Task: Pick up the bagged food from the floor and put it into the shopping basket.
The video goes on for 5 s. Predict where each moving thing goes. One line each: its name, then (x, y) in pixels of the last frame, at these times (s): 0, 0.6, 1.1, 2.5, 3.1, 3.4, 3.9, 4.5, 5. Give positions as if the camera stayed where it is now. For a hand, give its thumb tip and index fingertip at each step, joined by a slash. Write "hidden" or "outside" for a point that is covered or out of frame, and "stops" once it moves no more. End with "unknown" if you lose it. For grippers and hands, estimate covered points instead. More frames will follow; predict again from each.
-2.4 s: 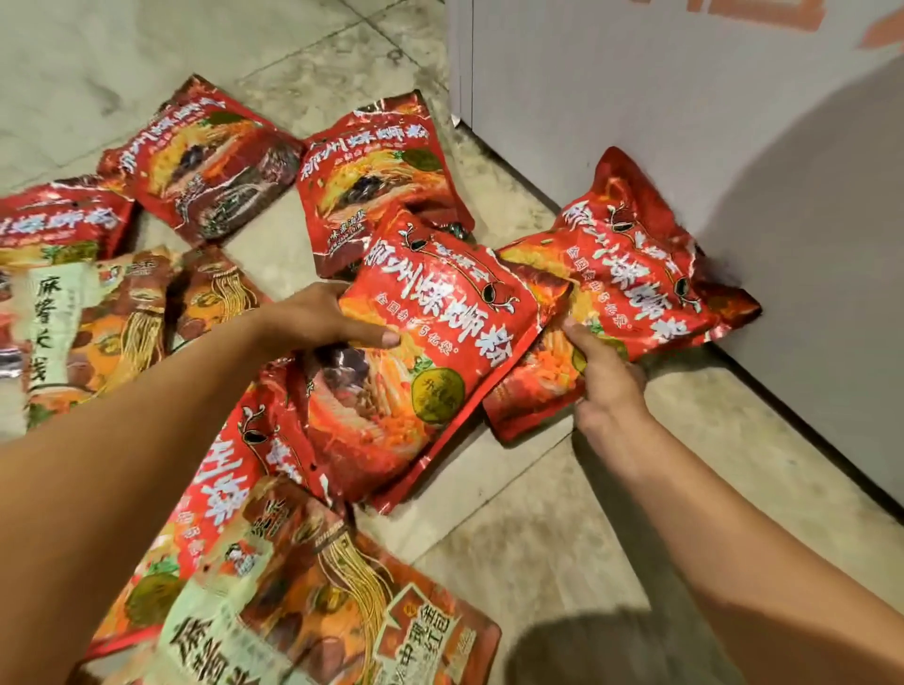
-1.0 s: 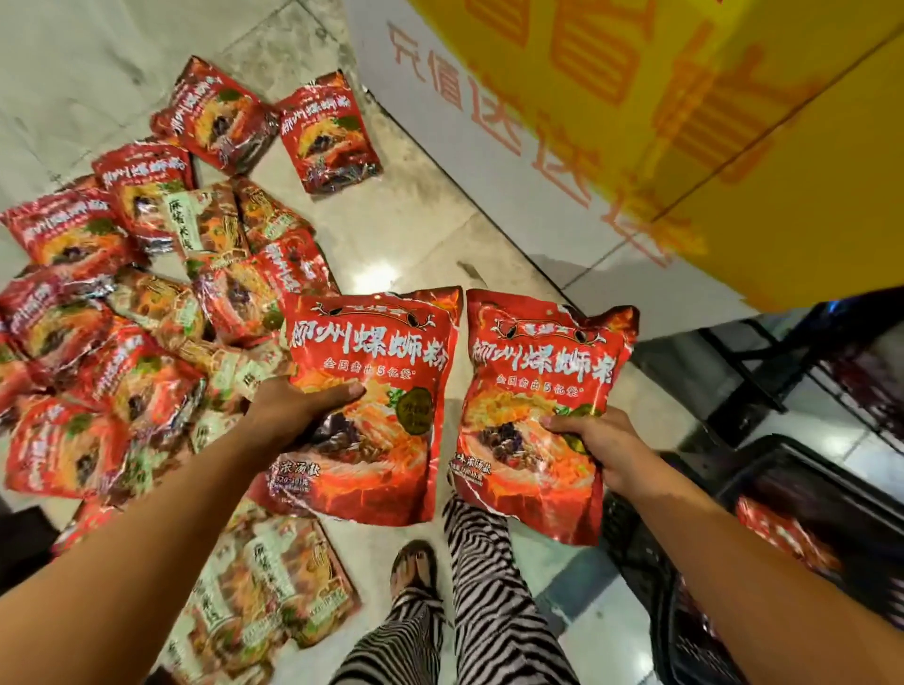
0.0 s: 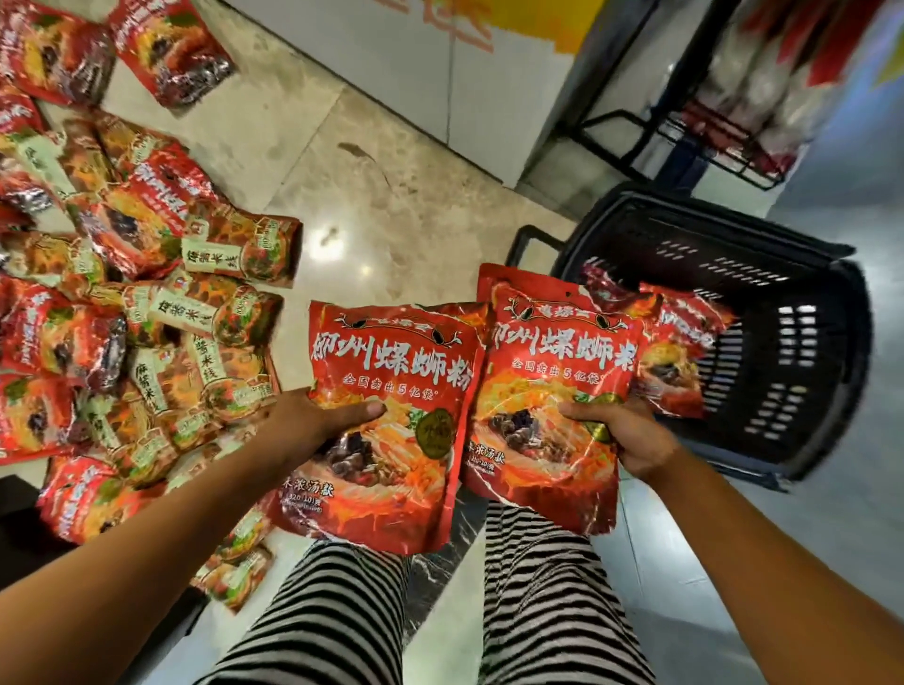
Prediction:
red luosifen noodle bag: (384, 424) (609, 385) (558, 347) (584, 343) (615, 335) stops
red luosifen noodle bag: (551, 403) (741, 395) (663, 366) (675, 349) (679, 335) stops
brown sesame rice noodle bag: (219, 311) (219, 311) (219, 311) (219, 311) (219, 311) (219, 311) (219, 311) (219, 311) (244, 316)
left hand: (381, 406)/(342, 421) (692, 357)/(661, 351) (624, 327)/(592, 321) (639, 330)/(633, 287) (405, 282)/(377, 237) (214, 280)/(173, 245) (123, 305)/(77, 318) (175, 296)/(117, 309) (202, 304)/(189, 333)
right hand: (556, 414)/(558, 398) (777, 387)/(766, 379) (697, 356)/(703, 355) (671, 346)/(717, 310) (490, 249)/(540, 199) (332, 224)/(376, 170) (251, 228)/(276, 174) (225, 233)/(230, 189) (247, 258)/(258, 217)

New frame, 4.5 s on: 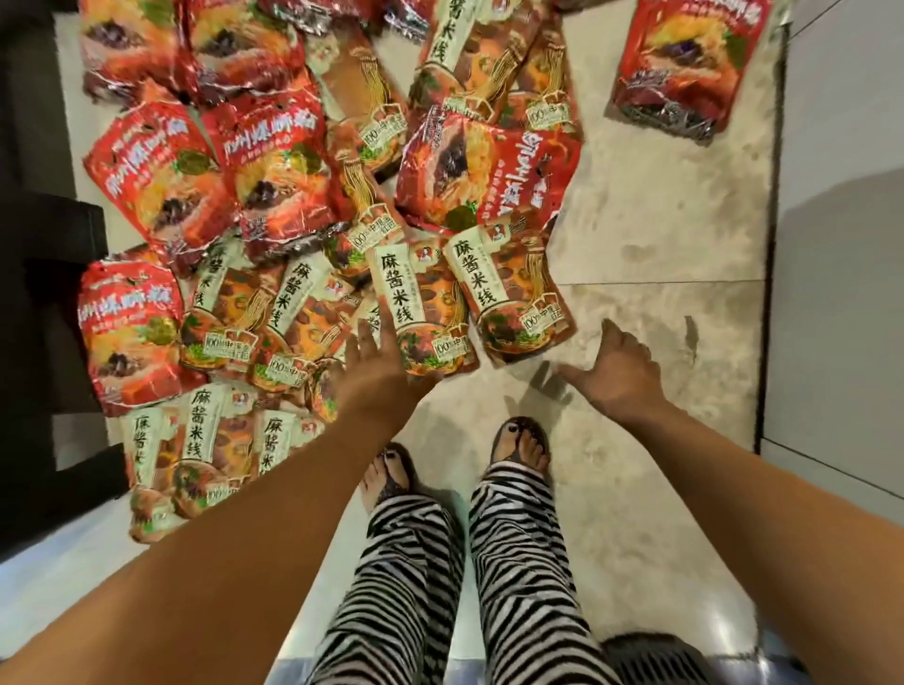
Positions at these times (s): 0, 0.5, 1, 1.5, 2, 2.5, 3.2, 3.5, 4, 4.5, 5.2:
brown sesame rice noodle bag: (421, 306) (425, 312) (429, 321) (406, 383) (414, 537) outside outside outside outside outside outside
brown sesame rice noodle bag: (508, 290) (506, 285) (510, 294) (572, 388) (653, 546) outside outside outside outside outside outside
left hand: (440, 365)/(376, 300) (424, 306)/(380, 300) (437, 325)/(417, 316) (425, 393)/(387, 388) (390, 585)/(361, 585) outside outside outside outside outside outside
right hand: (552, 360)/(605, 316) (504, 311)/(555, 285) (496, 322)/(516, 311) (553, 419)/(566, 408) (626, 612)/(626, 575) outside outside outside outside outside outside

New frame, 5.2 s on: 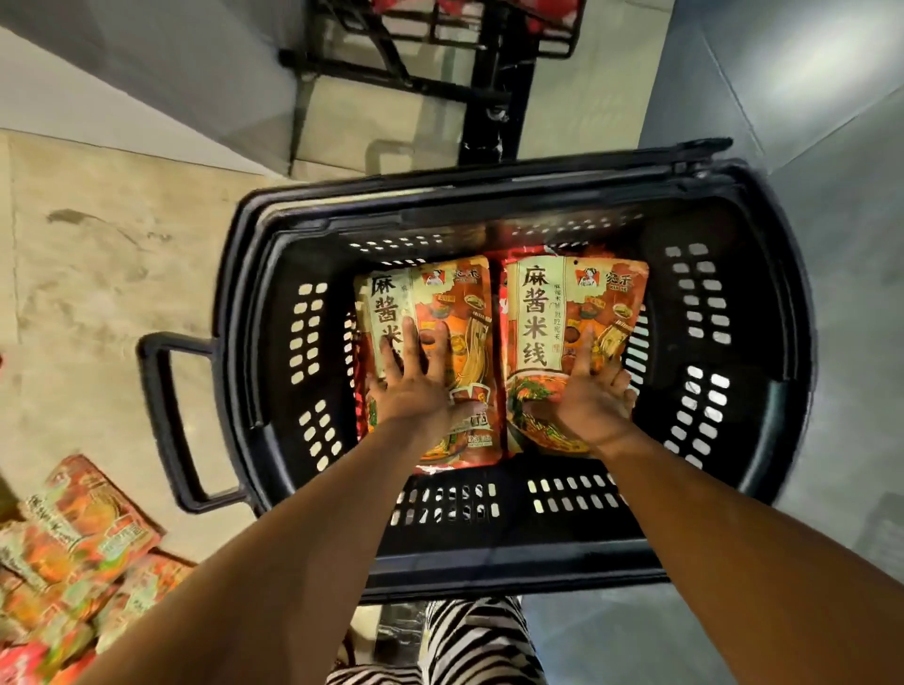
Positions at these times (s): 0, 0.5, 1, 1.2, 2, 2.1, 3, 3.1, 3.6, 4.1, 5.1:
brown sesame rice noodle bag: (428, 363) (397, 402) stops
brown sesame rice noodle bag: (569, 353) (553, 332) stops
left hand: (478, 401)/(434, 324) (240, 412)/(191, 335) outside outside outside outside outside outside outside outside outside
right hand: (526, 400)/(596, 324) (426, 404)/(487, 310) (48, 437)/(106, 310) outside outside outside outside outside outside outside outside

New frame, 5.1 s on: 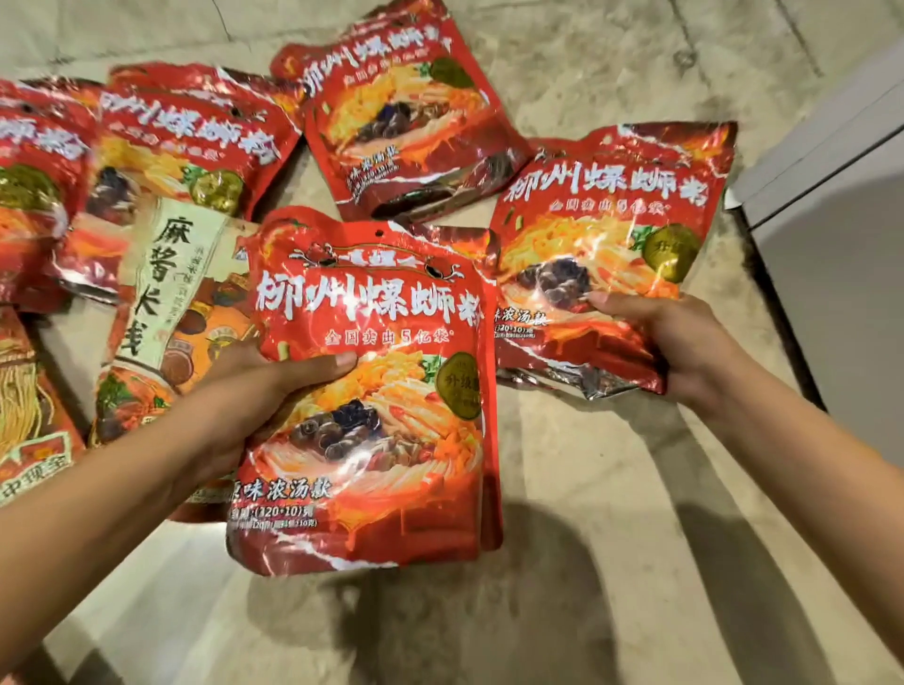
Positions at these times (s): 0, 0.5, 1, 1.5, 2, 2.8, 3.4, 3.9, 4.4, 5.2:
red luosifen noodle bag: (374, 393) (267, 582) hidden hidden hidden hidden hidden hidden hidden hidden
red luosifen noodle bag: (605, 261) (874, 627) hidden hidden hidden hidden hidden hidden hidden hidden
left hand: (353, 368)/(346, 379) (227, 596)/(203, 541) unknown
right hand: (587, 307)/(584, 295) outside/(796, 644) unknown

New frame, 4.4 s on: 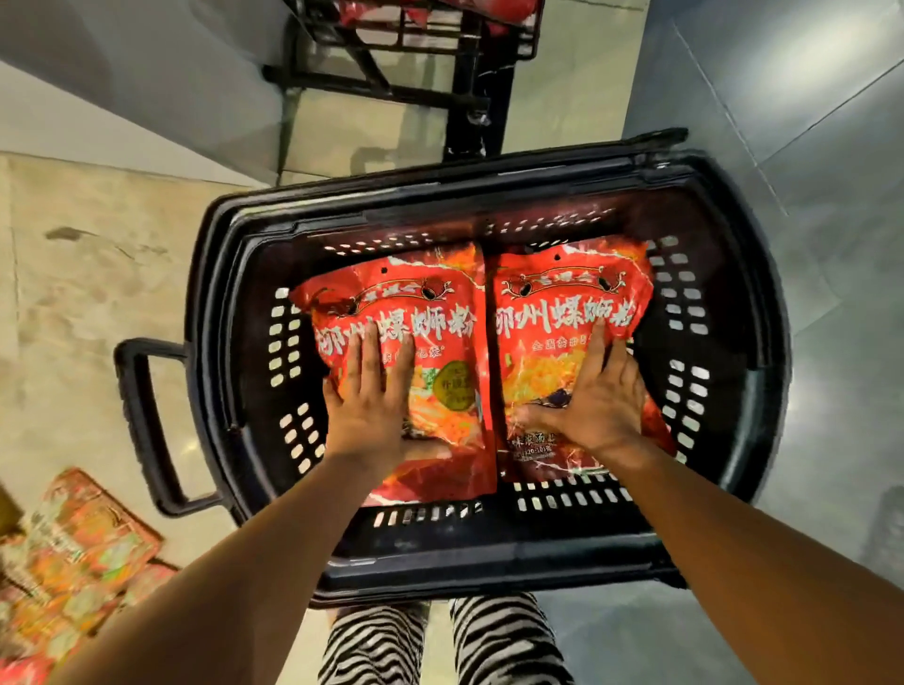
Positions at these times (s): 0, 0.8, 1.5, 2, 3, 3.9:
red luosifen noodle bag: (405, 374) (401, 375) (321, 376) (321, 376) hidden hidden
red luosifen noodle bag: (576, 356) (557, 356) (204, 624) hidden hidden hidden
brown sesame rice noodle bag: (147, 667) (147, 667) (147, 667) (147, 667) (147, 667) (167, 665)
brown sesame rice noodle bag: (92, 530) (92, 530) (92, 530) (92, 530) (92, 530) (126, 477)
left hand: (457, 444)/(397, 331) (438, 427)/(392, 331) outside outside outside (120, 630)/(96, 683)
right hand: (512, 411)/(605, 320) (500, 395)/(592, 321) (15, 564)/(73, 445) outside (8, 624)/outside (62, 561)/(23, 512)

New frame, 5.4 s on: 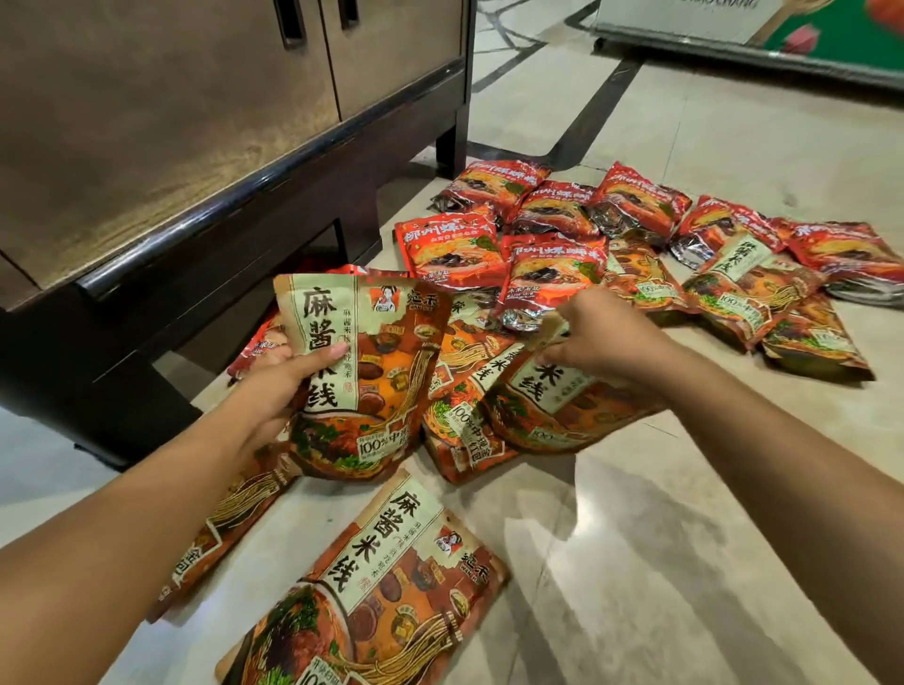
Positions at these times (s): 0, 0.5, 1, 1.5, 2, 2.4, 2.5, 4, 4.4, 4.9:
brown sesame rice noodle bag: (360, 374) (360, 376) (366, 370) (355, 372) (360, 395) (347, 439) (341, 452) hidden hidden hidden
brown sesame rice noodle bag: (572, 388) (594, 372) (598, 363) (613, 360) (600, 384) (675, 586) (763, 668) hidden hidden hidden
left hand: (349, 357)/(344, 350) (363, 363)/(340, 366) (366, 394)/(343, 387) (361, 402)/(343, 390) (362, 415)/(357, 405) (353, 445)/(337, 429) (340, 446)/(325, 422) unknown
right hand: (538, 355)/(541, 346) (566, 336)/(622, 313) (659, 350)/(675, 332) (622, 372)/(630, 361) (590, 397)/(591, 391) (683, 559)/(661, 581) (879, 663)/(756, 663) unknown

